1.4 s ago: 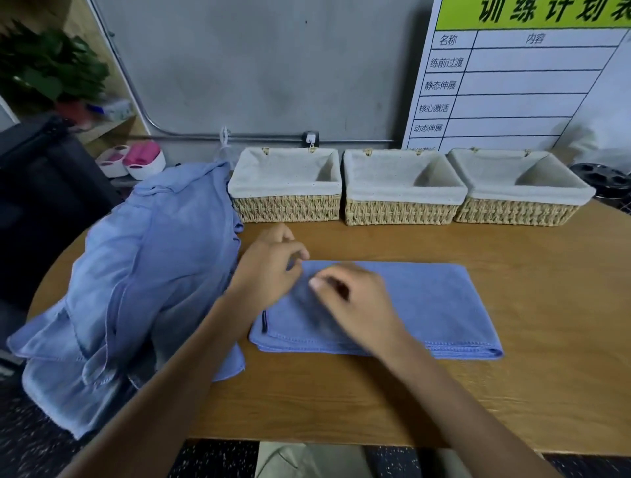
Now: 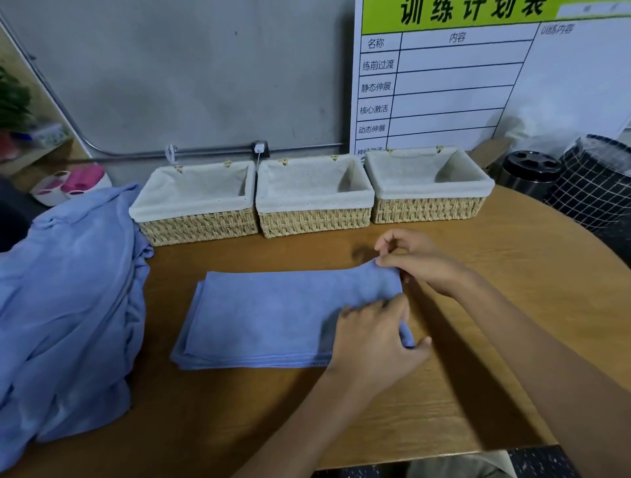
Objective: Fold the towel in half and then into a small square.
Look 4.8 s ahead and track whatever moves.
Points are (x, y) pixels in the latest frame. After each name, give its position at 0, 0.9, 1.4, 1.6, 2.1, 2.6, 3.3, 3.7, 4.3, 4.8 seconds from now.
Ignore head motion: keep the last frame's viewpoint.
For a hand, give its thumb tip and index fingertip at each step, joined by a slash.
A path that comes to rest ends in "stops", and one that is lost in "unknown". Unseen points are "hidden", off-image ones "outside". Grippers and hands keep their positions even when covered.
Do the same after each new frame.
blue towel: (294, 315) (242, 314) (274, 305) (278, 299) (285, 301) (285, 306) (286, 295) (307, 285) (302, 248) (299, 242)
left hand: (427, 335)/(400, 324) (192, 332)/(171, 324) (256, 323)/(260, 317) (252, 315)/(264, 308) (283, 356)/(279, 337) (249, 285)/(244, 271) (283, 300)/(289, 290) (294, 270)/(308, 263) (285, 250)/(288, 238) (287, 260)/(284, 236)
right hand: (378, 262)/(376, 252) (205, 267)/(194, 254) (266, 261)/(269, 261) (298, 280)/(301, 270) (317, 340)/(316, 313) (315, 281)/(312, 278) (314, 298)/(327, 304) (336, 261)/(331, 252) (325, 250)/(329, 240) (320, 250)/(328, 230)

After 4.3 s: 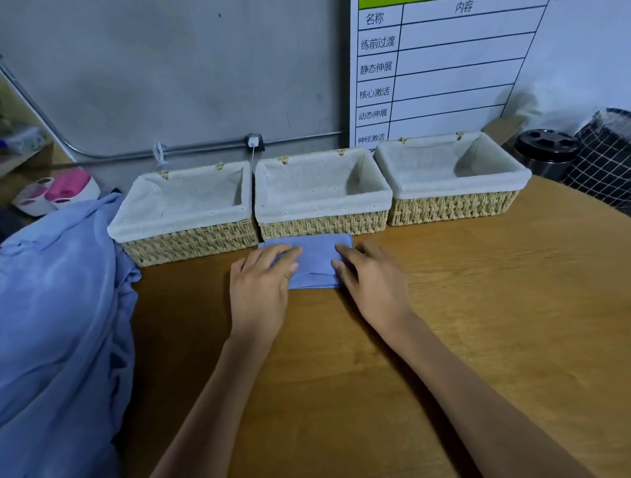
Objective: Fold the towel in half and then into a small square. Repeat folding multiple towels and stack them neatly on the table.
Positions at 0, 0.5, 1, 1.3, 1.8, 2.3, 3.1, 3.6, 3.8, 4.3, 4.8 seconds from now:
blue towel: (311, 260) (307, 253) (305, 251) (299, 246) (304, 252) stops
blue towel: hidden hidden hidden hidden (11, 356) (24, 350) (128, 312) (241, 332) (286, 330) (327, 318) (329, 301)
left hand: (291, 265)/(294, 250) (294, 275)/(289, 247) (289, 274)/(285, 250) (91, 297)/(110, 286) outside (35, 313)/(14, 305) (241, 372)/(235, 369) (345, 395)/(354, 401) (299, 410)/(311, 408) (277, 265)/(281, 264) (209, 241)/(223, 221)
right hand: (338, 262)/(341, 249) (333, 263)/(339, 238) (329, 258)/(333, 226) (264, 279)/(267, 275) (40, 322)/(48, 324) (56, 296)/(60, 293) (209, 308)/(220, 325) (313, 265)/(318, 289) (346, 217)/(344, 243) (352, 223)/(377, 255) (440, 231)/(430, 223)

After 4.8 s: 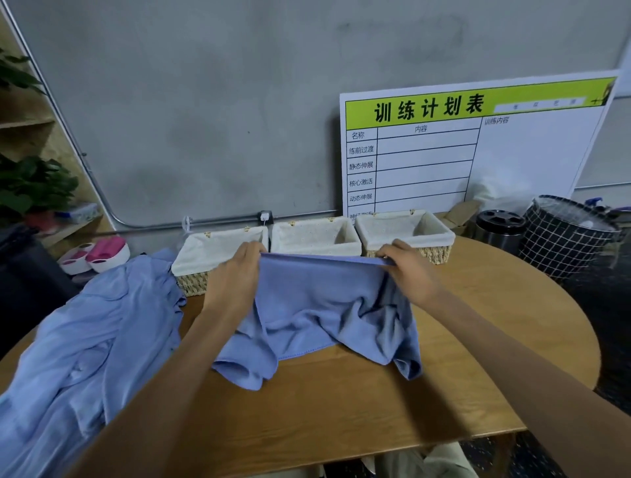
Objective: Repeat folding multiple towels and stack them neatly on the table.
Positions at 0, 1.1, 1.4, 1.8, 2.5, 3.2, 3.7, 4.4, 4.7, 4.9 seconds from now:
blue towel: (317, 306) (332, 279) (340, 260) (358, 236) (364, 363) (359, 379) (362, 376) stops
left hand: (248, 265)/(258, 253) (237, 234)/(244, 238) (213, 214)/(217, 214) (175, 146)/(187, 142) (288, 331)/(298, 322) (245, 341)/(247, 330) (271, 335)/(266, 316) (273, 354)/(254, 324) (272, 354)/(253, 325) (268, 349)/(255, 323)
right hand: (385, 264)/(379, 259) (446, 214)/(428, 207) (446, 167)/(445, 175) (506, 91)/(511, 104) (418, 280)/(419, 278) (418, 312)/(418, 294) (436, 304)/(443, 292) (433, 313)/(437, 295) (429, 309)/(435, 293) (428, 306)/(435, 293)

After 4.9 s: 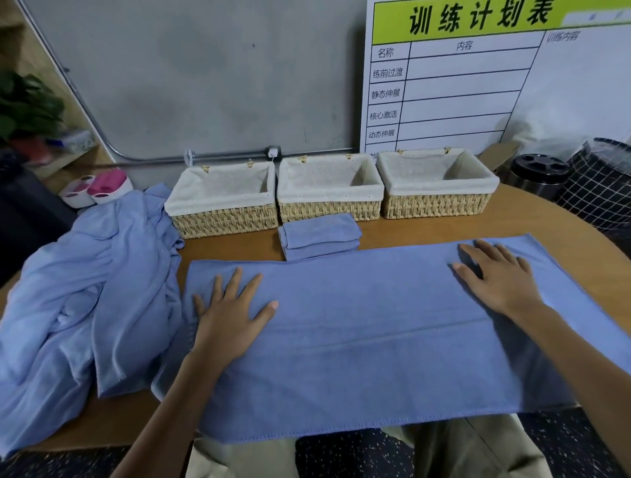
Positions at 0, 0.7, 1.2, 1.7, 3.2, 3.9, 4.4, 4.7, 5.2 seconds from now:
blue towel: (380, 335) (389, 337) (366, 340) (368, 336) (365, 336) (356, 337) (356, 336) (354, 325) (357, 319)
left hand: (273, 302)/(259, 271) (237, 295)/(239, 283) (170, 318)/(182, 300) (185, 359)/(191, 322) (309, 248)/(306, 226) (287, 263)/(279, 263) (280, 264)/(279, 266) (279, 246)/(276, 245) (278, 274)/(275, 277)
right hand: (458, 263)/(465, 248) (333, 290)/(333, 276) (319, 298)/(320, 280) (291, 308)/(296, 295) (343, 288)/(341, 265) (386, 257)/(387, 251) (398, 252)/(400, 253) (409, 236)/(408, 239) (404, 267)/(400, 273)

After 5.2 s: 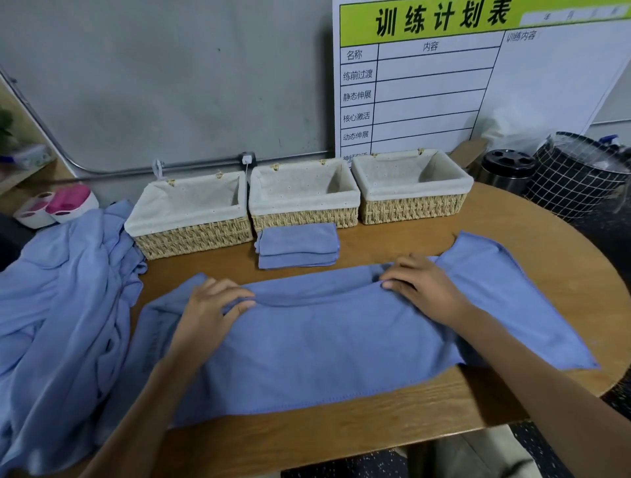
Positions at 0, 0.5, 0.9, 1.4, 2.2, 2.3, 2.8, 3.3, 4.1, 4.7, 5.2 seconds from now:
blue towel: (340, 335) (336, 335) (340, 336) (339, 339) (337, 312) (332, 311) (359, 307) (348, 311) (338, 316) (342, 315) (350, 315)
left hand: (253, 294)/(251, 296) (240, 359)/(245, 352) (234, 377)/(239, 367) (220, 391)/(231, 382) (242, 356)/(242, 337) (227, 366)/(225, 351) (224, 342)/(219, 309) (152, 378)/(161, 364) (137, 383)/(148, 388) (133, 378)/(142, 384) (149, 365)/(149, 372)
right hand: (385, 276)/(381, 282) (411, 327)/(399, 319) (428, 353)/(414, 347) (435, 354)/(427, 351) (438, 326)/(435, 313) (452, 328)/(452, 317) (288, 328)/(285, 302) (258, 360)/(266, 351) (259, 356)/(265, 355) (250, 350)/(261, 350) (265, 339)/(271, 339)

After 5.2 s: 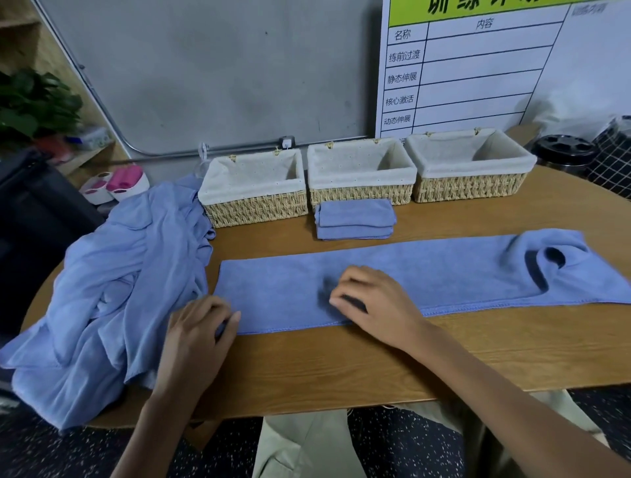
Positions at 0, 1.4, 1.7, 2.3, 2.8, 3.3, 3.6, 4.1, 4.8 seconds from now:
blue towel: (414, 279) (415, 281) (443, 276) (439, 275) (426, 274) (471, 283) (479, 280) (414, 275) (331, 283)
left hand: (233, 311)/(229, 320) (576, 270)/(568, 243) (586, 244)/(564, 251) (571, 263)/(561, 258) (579, 245)/(567, 234) (597, 229)/(607, 217) (596, 223)/(612, 214) (492, 182)/(504, 185) (242, 246)/(253, 244)
right hand: (334, 296)/(336, 299) (590, 271)/(590, 258) (610, 255)/(608, 240) (627, 269)/(628, 254) (618, 288)/(624, 267) (602, 264)/(624, 275) outside (551, 223)/(548, 219) (225, 298)/(244, 298)

